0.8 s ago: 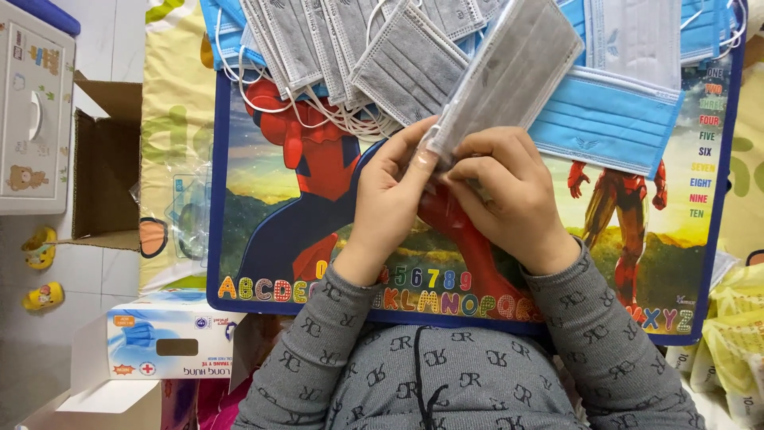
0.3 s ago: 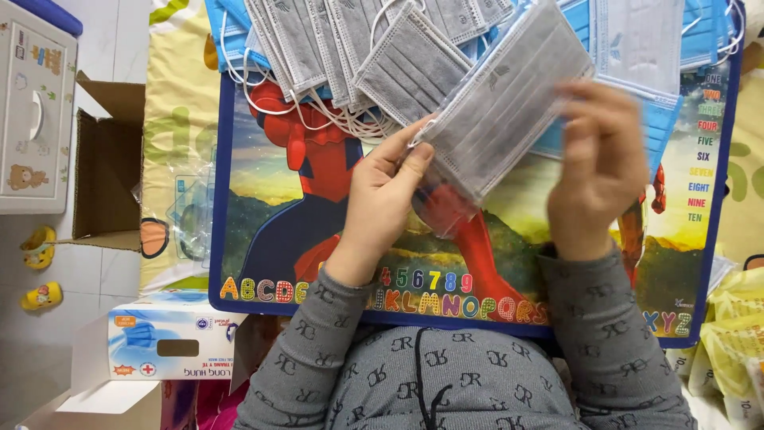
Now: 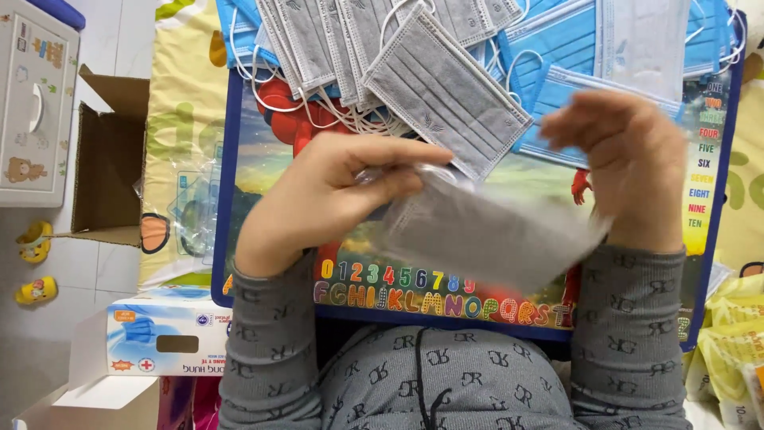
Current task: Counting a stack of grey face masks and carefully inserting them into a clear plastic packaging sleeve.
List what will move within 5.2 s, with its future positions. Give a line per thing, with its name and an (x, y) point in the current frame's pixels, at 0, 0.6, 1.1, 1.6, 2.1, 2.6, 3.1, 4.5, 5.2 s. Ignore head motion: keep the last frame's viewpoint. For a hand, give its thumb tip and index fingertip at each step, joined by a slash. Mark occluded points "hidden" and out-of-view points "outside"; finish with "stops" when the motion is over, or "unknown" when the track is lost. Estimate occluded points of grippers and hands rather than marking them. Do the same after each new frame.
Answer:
grey face mask in clear sleeve: (489, 233) (483, 187) (471, 216) (474, 218) (473, 221) (466, 208) (474, 214) (477, 220) (497, 215)
left hand: (422, 174)/(449, 151) (463, 130)/(436, 70) (495, 138)/(489, 126) (464, 122)/(479, 120) (485, 149)/(486, 120) (467, 134)/(468, 105) (464, 130)/(477, 115) (470, 145)/(414, 162) (478, 166)/(438, 171)
right hand: (642, 117)/(567, 111) (496, 175)/(485, 151) (530, 131)/(527, 139) (514, 141)/(513, 134) (514, 146)/(520, 144) (517, 153)/(522, 145) (517, 137)/(508, 126) (511, 150)/(533, 181) (502, 160)/(522, 105)

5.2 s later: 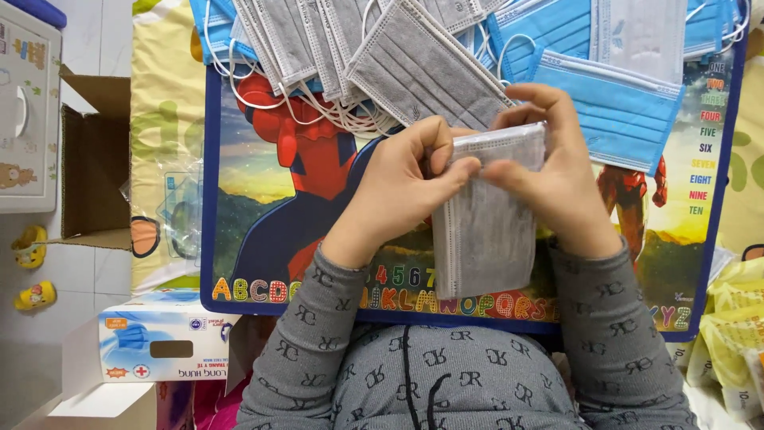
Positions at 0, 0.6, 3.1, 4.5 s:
grey face mask in clear sleeve: (489, 213) (490, 191) hidden hidden
loose grey face mask: (429, 75) (429, 75) (429, 75) (487, 45)
left hand: (467, 162)/(426, 168) (436, 122)/(458, 107) (277, 117)/(315, 96) (346, 113)/(357, 91)
right hand: (493, 154)/(514, 94) (547, 111)/(532, 115) (683, 158)/(698, 146) (510, 50)/(506, 53)

